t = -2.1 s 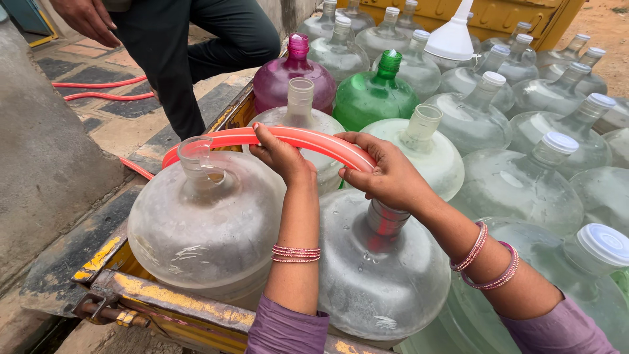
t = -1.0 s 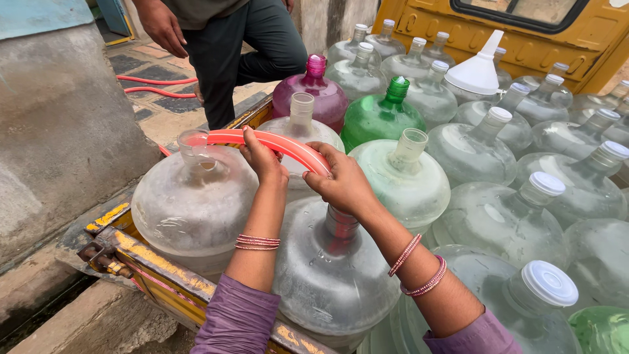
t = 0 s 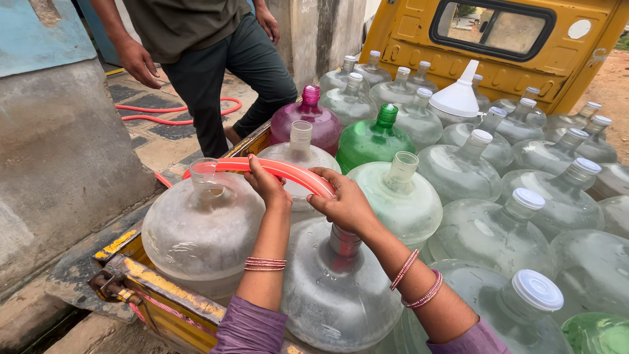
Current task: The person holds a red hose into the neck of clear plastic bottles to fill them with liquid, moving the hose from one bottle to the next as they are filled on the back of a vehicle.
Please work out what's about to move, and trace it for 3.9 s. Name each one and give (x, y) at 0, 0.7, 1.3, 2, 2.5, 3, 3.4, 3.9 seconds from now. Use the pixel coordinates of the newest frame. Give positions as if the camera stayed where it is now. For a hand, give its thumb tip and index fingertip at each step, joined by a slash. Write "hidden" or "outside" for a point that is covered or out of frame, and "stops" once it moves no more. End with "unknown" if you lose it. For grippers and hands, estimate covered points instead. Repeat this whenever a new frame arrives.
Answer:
left hand: (249, 155)/(258, 163) (252, 149)/(260, 156) (253, 156)/(258, 160) (250, 147)/(254, 151) (251, 150)/(249, 151) (253, 149)/(255, 151) stops

